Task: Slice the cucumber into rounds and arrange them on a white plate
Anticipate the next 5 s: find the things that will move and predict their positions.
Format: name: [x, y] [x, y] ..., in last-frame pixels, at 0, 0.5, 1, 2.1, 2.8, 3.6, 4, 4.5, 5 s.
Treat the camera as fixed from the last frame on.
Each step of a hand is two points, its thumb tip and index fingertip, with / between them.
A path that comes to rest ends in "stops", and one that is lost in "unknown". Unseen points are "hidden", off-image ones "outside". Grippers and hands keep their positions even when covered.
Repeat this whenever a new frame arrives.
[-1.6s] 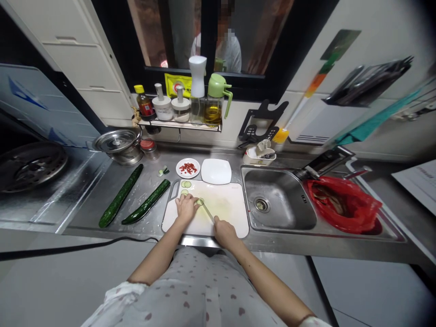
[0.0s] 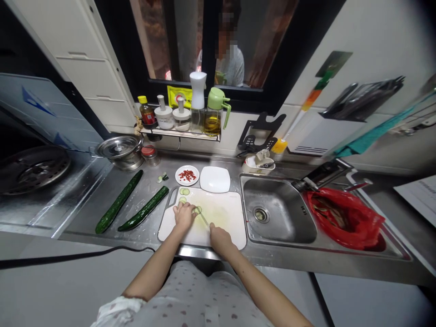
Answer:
kitchen knife with black handle: [206, 223] [206, 221] [207, 221] [217, 217] stops
round cucumber slice: [198, 210] [198, 210] [198, 210] [198, 209] [191, 222] [177, 217] stops
left hand: [196, 211]/[196, 208] [196, 211]/[196, 208] [196, 211]/[197, 207] [197, 210]/[196, 207] [191, 221]/[188, 222] [174, 217]/[174, 218] [180, 217]/[177, 214] [184, 195]/[182, 189] [185, 193]/[185, 190]
right hand: [215, 234]/[211, 229] [216, 234]/[211, 229] [217, 234]/[212, 228] [222, 228]/[223, 227] [221, 228]/[220, 226] stops

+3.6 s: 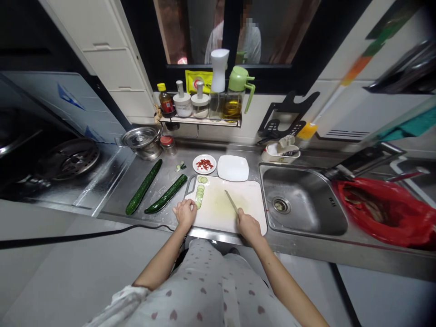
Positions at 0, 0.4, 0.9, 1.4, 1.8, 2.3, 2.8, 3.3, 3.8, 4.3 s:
kitchen knife with black handle: [233, 204] [233, 205] [233, 204] [234, 205] [234, 204] [234, 205] [234, 205] [234, 204] [233, 205] [227, 211]
round cucumber slice: [203, 180] [203, 180] [203, 180] [205, 180] [214, 199] stops
left hand: [194, 205]/[194, 206] [200, 204]/[197, 201] [203, 184]/[201, 178] [203, 182]/[203, 179] [213, 200]/[212, 196] [188, 214]/[177, 205] [190, 215]/[177, 204] [190, 214]/[178, 204] [204, 205]/[201, 197] [213, 202]/[212, 198]

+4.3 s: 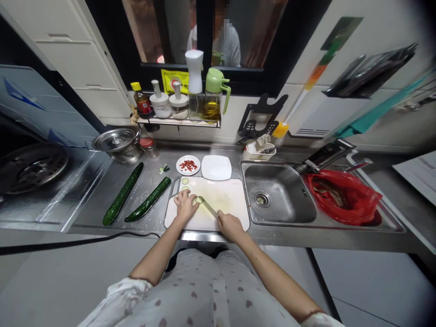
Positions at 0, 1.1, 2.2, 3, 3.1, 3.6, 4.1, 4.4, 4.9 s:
kitchen knife with black handle: [211, 210] [209, 209] [209, 209] [209, 208] [210, 209] [219, 205] [217, 202] stops
round cucumber slice: [199, 200] [199, 200] [199, 200] [199, 200] [199, 200] [200, 201] [183, 212] stops
left hand: [198, 202]/[197, 198] [198, 203]/[197, 200] [198, 203]/[196, 200] [198, 203]/[196, 200] [198, 203]/[196, 200] [199, 201]/[199, 198] [181, 212]/[181, 211] [179, 211]/[179, 209] [187, 183]/[183, 178]

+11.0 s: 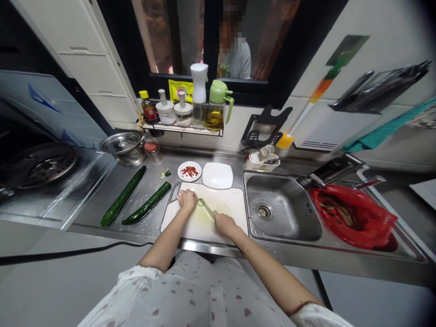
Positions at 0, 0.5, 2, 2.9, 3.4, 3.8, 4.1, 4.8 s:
kitchen knife with black handle: [210, 211] [209, 208] [234, 213] [233, 211] [236, 208] stops
white square plate: [217, 175] [217, 175] [217, 175] [217, 175] [217, 175] [219, 175] [218, 175] [213, 200]
round cucumber slice: [201, 203] [201, 203] hidden [179, 221] [178, 216] hidden hidden hidden
right hand: [218, 220]/[214, 218] [220, 217]/[215, 215] [237, 216]/[243, 215] [238, 215]/[244, 215] [232, 186]/[236, 184] [231, 181]/[234, 180] [228, 179]/[229, 181] [226, 202]/[231, 208]

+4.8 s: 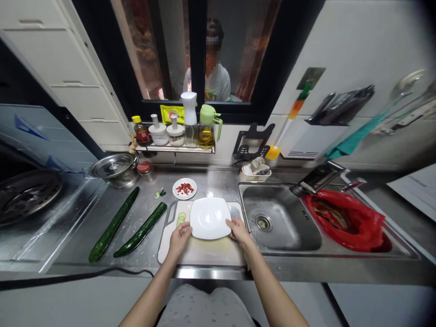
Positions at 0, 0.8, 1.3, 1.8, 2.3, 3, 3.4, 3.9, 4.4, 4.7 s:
white square plate: [211, 218] [208, 229] [207, 229] stops
round cucumber slice: hidden hidden hidden hidden [176, 244] [177, 242] [179, 235] [176, 239] [187, 232] [194, 227]
left hand: [191, 226]/[189, 223] [185, 239]/[188, 232] [184, 241]/[188, 234] [186, 241]/[186, 236] [175, 249]/[170, 245] [173, 247]/[172, 243] [176, 237]/[174, 232] [170, 244]/[172, 238] unknown
right hand: [225, 218]/[229, 224] [222, 233]/[226, 238] [221, 234]/[224, 240] [221, 234]/[226, 239] [222, 234]/[228, 238] [228, 229]/[230, 237] [222, 227]/[222, 229] [213, 231]/[213, 233] [208, 226]/[204, 216] [203, 228]/[196, 220]

